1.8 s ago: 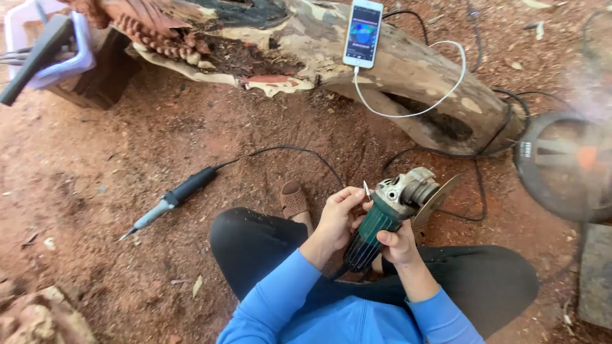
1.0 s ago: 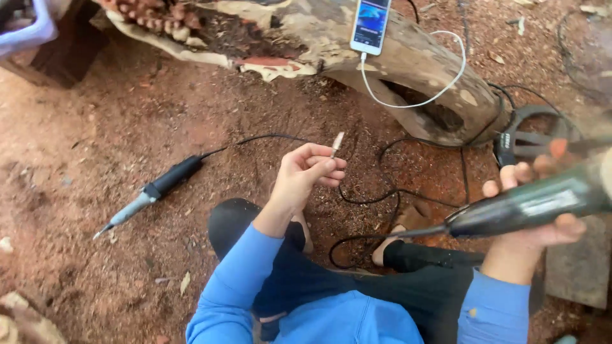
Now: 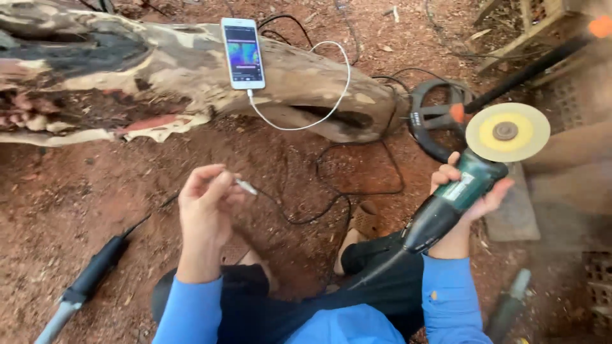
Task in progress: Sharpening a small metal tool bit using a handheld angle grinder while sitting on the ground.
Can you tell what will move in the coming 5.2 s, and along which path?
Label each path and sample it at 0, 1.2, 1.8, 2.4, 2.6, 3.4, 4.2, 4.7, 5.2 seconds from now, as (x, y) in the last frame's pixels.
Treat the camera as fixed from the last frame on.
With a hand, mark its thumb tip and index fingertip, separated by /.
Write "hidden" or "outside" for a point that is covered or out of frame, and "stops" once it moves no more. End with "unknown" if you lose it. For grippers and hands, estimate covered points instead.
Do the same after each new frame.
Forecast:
green angle grinder: (471, 180) (454, 186) (447, 191) (410, 178) (376, 184) (331, 222) (327, 222) (326, 221) (337, 204)
small pointed metal bit: (243, 184) (258, 198) (252, 196) (248, 195) (245, 194) (252, 201) (255, 202) (258, 204) (261, 212)
left hand: (223, 177)/(218, 169) (240, 187)/(241, 174) (234, 183)/(233, 175) (231, 185)/(228, 175) (226, 187)/(225, 177) (242, 194)/(237, 187) (252, 197)/(246, 191) (257, 201)/(251, 194) (256, 204)/(251, 198)
right hand: (510, 184)/(474, 144) (494, 196)/(477, 142) (487, 193)/(443, 143) (408, 192)/(432, 145) (364, 201)/(383, 156) (340, 242)/(339, 211) (336, 240)/(333, 210) (335, 240)/(332, 208) (345, 234)/(339, 192)

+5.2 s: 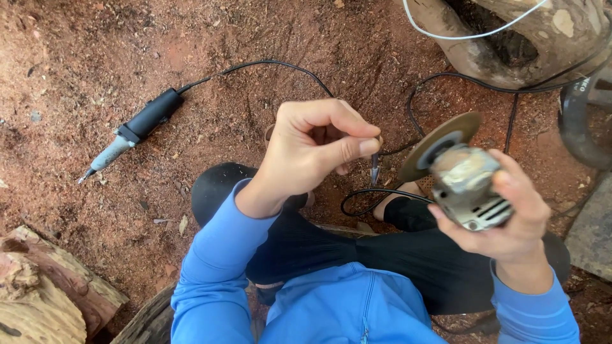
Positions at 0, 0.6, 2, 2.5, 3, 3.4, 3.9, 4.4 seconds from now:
green angle grinder: (461, 179) (430, 197) (424, 188) (422, 189) (445, 181) (443, 193) (416, 199) (417, 194)
small pointed metal bit: (375, 164) (369, 153) (371, 153) (370, 155) (368, 160) (363, 157) (366, 155) (369, 156)
left hand: (371, 148)/(369, 137) (366, 132)/(361, 122) (374, 144)/(370, 138) (374, 145)/(371, 139) (367, 147)/(367, 139) (361, 134)/(355, 126) (365, 142)/(360, 135) (368, 148)/(364, 142)
right hand: (440, 210)/(490, 176) (419, 212)/(458, 199) (416, 207)/(452, 186) (412, 206)/(449, 187) (428, 212)/(471, 180) (432, 216)/(472, 189) (413, 221)/(442, 200) (414, 214)/(445, 193)

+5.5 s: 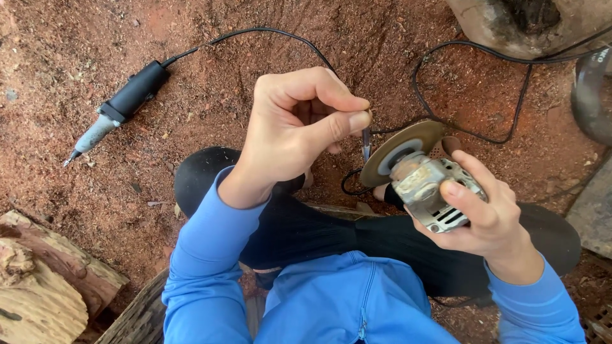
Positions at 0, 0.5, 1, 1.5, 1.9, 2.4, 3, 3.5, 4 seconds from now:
green angle grinder: (421, 183) (421, 183) (423, 180) (430, 181) (420, 181) (445, 177) (417, 187) (416, 182) (417, 180)
left hand: (364, 122)/(356, 116) (369, 134)/(365, 129) (371, 137)/(367, 135) (363, 124)/(359, 118) (365, 126)/(359, 118) (362, 119)/(352, 114) (362, 125)/(357, 118) (366, 130)/(361, 126) (367, 132)/(364, 130)
right hand: (418, 202)/(449, 186) (416, 204)/(453, 185) (418, 200)/(458, 181) (420, 201)/(457, 179) (418, 203)/(452, 184) (432, 201)/(477, 175) (415, 210)/(447, 192) (415, 204)/(446, 185) (414, 203)/(448, 183)

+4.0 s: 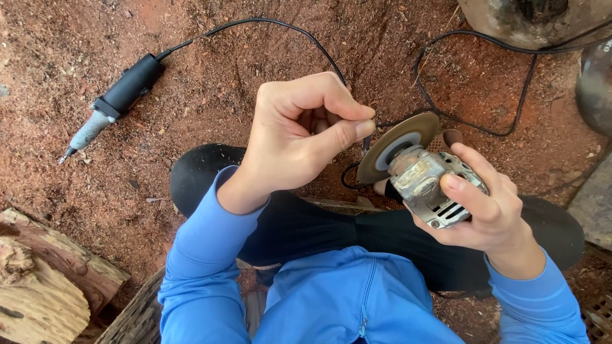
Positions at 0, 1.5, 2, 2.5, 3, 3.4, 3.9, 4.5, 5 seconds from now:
green angle grinder: (419, 176) (433, 179) (418, 178) (422, 175) (422, 174) (437, 169) (418, 181) (420, 176) (433, 174)
left hand: (368, 128)/(364, 126) (361, 119)/(355, 115) (367, 122)/(360, 122) (367, 123)/(362, 124) (366, 124)/(362, 126) (363, 127)/(361, 123) (365, 122)/(359, 118) (366, 124)/(362, 122) (362, 117)/(354, 115)
right hand: (416, 199)/(451, 180) (424, 198)/(462, 180) (416, 199)/(447, 182) (419, 196)/(453, 177) (417, 197)/(451, 176) (425, 190)/(466, 170) (418, 202)/(446, 186) (418, 196)/(450, 178) (422, 193)/(462, 176)

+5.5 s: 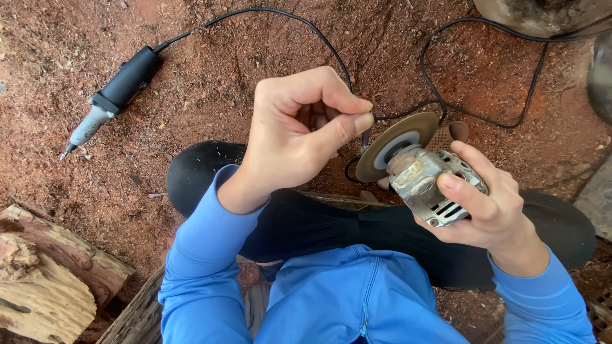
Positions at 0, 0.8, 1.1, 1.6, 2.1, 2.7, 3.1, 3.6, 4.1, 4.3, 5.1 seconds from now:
green angle grinder: (417, 175) (418, 172) (417, 170) (446, 162) (430, 175) (427, 173) (434, 175) (419, 177) (418, 175) stops
left hand: (367, 120)/(361, 119) (368, 121)/(362, 121) (364, 121)/(362, 121) (363, 121)/(359, 119) (359, 113)/(351, 110) (366, 120)/(359, 120) (359, 110)/(349, 106) (360, 113)/(349, 108) (365, 119)/(357, 121) (365, 121)/(359, 121) (363, 124)/(360, 124)
right hand: (418, 199)/(446, 180) (418, 195)/(444, 175) (417, 195)/(446, 173) (434, 190)/(477, 160) (424, 192)/(460, 178) (421, 193)/(458, 174) (423, 191)/(464, 177) (419, 201)/(451, 184) (418, 203)/(447, 182) (418, 203)/(445, 180) (417, 201)/(441, 177)

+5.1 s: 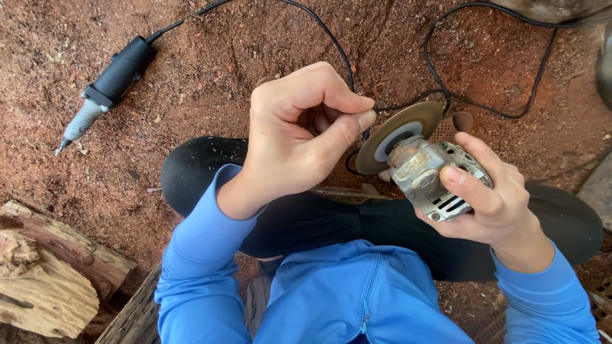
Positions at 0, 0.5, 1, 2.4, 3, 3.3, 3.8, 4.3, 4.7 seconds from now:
green angle grinder: (419, 167) (462, 161) (423, 177) (416, 172) (432, 174) (411, 180) (412, 178) (476, 163) (474, 157)
small pointed metal bit: (366, 134) (365, 133) (363, 127) (365, 137) (358, 134) (357, 134) (362, 140) (344, 148) (339, 152)
left hand: (365, 117)/(362, 117) (362, 113)/(353, 106) (360, 105)/(351, 102) (365, 120)/(362, 121) (355, 113)/(346, 112) (355, 114)/(346, 112) (361, 123)/(354, 124) (336, 120)/(327, 111) (327, 122)/(320, 107)
right hand: (421, 195)/(447, 171) (447, 188)/(501, 159) (424, 202)/(449, 185) (419, 196)/(441, 179) (426, 193)/(464, 182) (420, 212)/(434, 190) (418, 201)/(437, 186) (452, 191)/(524, 168) (451, 181)/(527, 159)

